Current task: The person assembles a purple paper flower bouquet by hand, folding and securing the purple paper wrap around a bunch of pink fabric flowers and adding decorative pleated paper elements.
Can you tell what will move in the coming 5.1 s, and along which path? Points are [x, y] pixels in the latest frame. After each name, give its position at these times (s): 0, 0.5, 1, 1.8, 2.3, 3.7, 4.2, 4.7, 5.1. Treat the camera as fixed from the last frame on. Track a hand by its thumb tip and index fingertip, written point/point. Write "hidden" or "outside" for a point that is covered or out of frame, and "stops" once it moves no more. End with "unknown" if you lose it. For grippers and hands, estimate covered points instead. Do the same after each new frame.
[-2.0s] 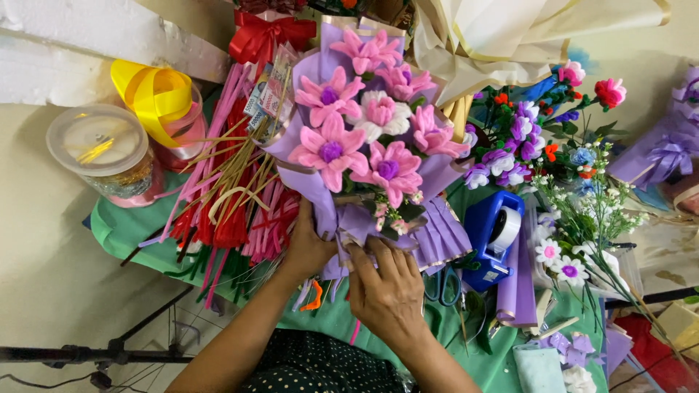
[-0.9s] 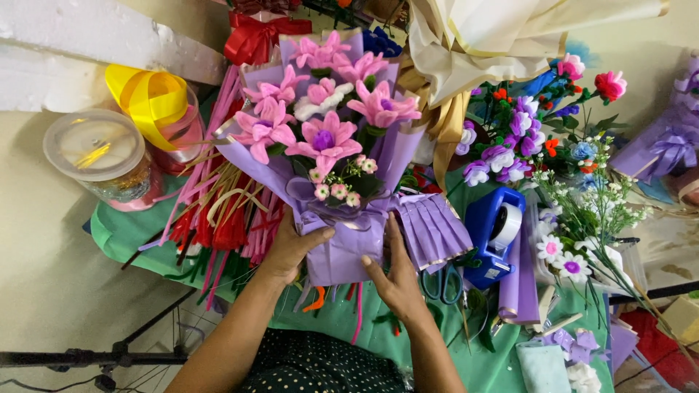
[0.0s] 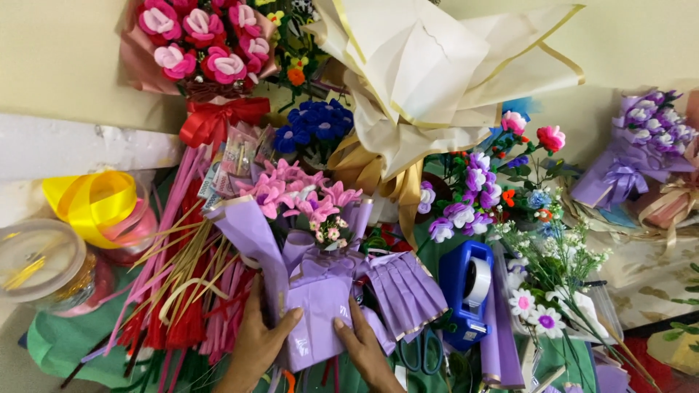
pink flower bouquet in purple wrap: [309, 262] [311, 258] [312, 257] [316, 260] [315, 257] [311, 254] [309, 258] [294, 222] [310, 214]
pleated purple paper piece: [405, 293] [405, 293] [405, 293] [405, 293] [401, 282] [387, 295] [401, 278] stops
left hand: [299, 307]/[259, 274] [300, 302]/[263, 269] [302, 302]/[267, 267] [305, 304]/[265, 269] [302, 302]/[265, 267] [299, 300]/[261, 265] [289, 305]/[257, 269] [289, 282]/[246, 231] [267, 268]/[254, 230]
right hand: [337, 318]/[347, 292] [338, 313]/[341, 286] [342, 314]/[344, 286] [371, 307]/[378, 277] [430, 292]/[447, 272] [395, 263]/[399, 245] [335, 301]/[337, 279] [322, 248]/[332, 230] [360, 237]/[350, 244]

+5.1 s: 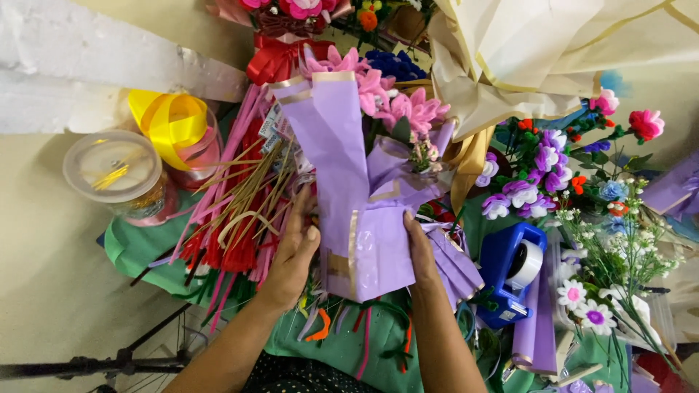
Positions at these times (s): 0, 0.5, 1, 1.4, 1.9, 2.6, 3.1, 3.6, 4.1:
pink flower bouquet in purple wrap: [360, 180] [337, 171] [345, 179] [348, 181] [369, 193] [368, 193] [363, 183] [355, 182] [353, 186]
pleated purple paper piece: [451, 265] [451, 265] [456, 257] [465, 254] [484, 262] [426, 267] [420, 244] [407, 229] [401, 238]
left hand: [315, 229]/[304, 188] [342, 231]/[301, 181] [342, 241]/[311, 191] [342, 243]/[314, 192] [366, 262]/[342, 206] [358, 256]/[344, 232] [355, 243]/[343, 218] [350, 240]/[338, 218] [341, 243]/[334, 223]
right hand: [406, 213]/[393, 218] [362, 198]/[374, 188] [414, 276]/[442, 242] [451, 268]/[454, 246] [495, 260]/[486, 281] [437, 259]/[426, 221] [419, 230]/[423, 191] [408, 227]/[410, 197] [380, 238]/[416, 198]

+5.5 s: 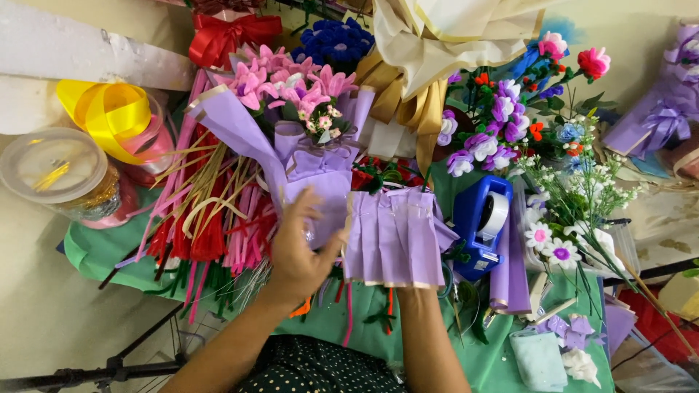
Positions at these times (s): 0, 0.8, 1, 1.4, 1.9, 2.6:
pleated purple paper piece: [392, 238] [371, 251] [362, 257] [315, 276] [287, 254] [313, 257]
pleated purple paper piece: [444, 229] [444, 229] [444, 229] [444, 229] [444, 229] [398, 230]
left hand: [347, 230]/[311, 188] [341, 236]/[324, 195] [336, 244]/[318, 202] [278, 265]/[260, 229] [246, 241]/[224, 215] [284, 256]/[266, 213]
right hand: [419, 211]/[389, 205] [411, 241]/[400, 230] [404, 241]/[394, 234] [349, 248]/[339, 248] [323, 251]/[313, 239] [426, 233]/[427, 210]

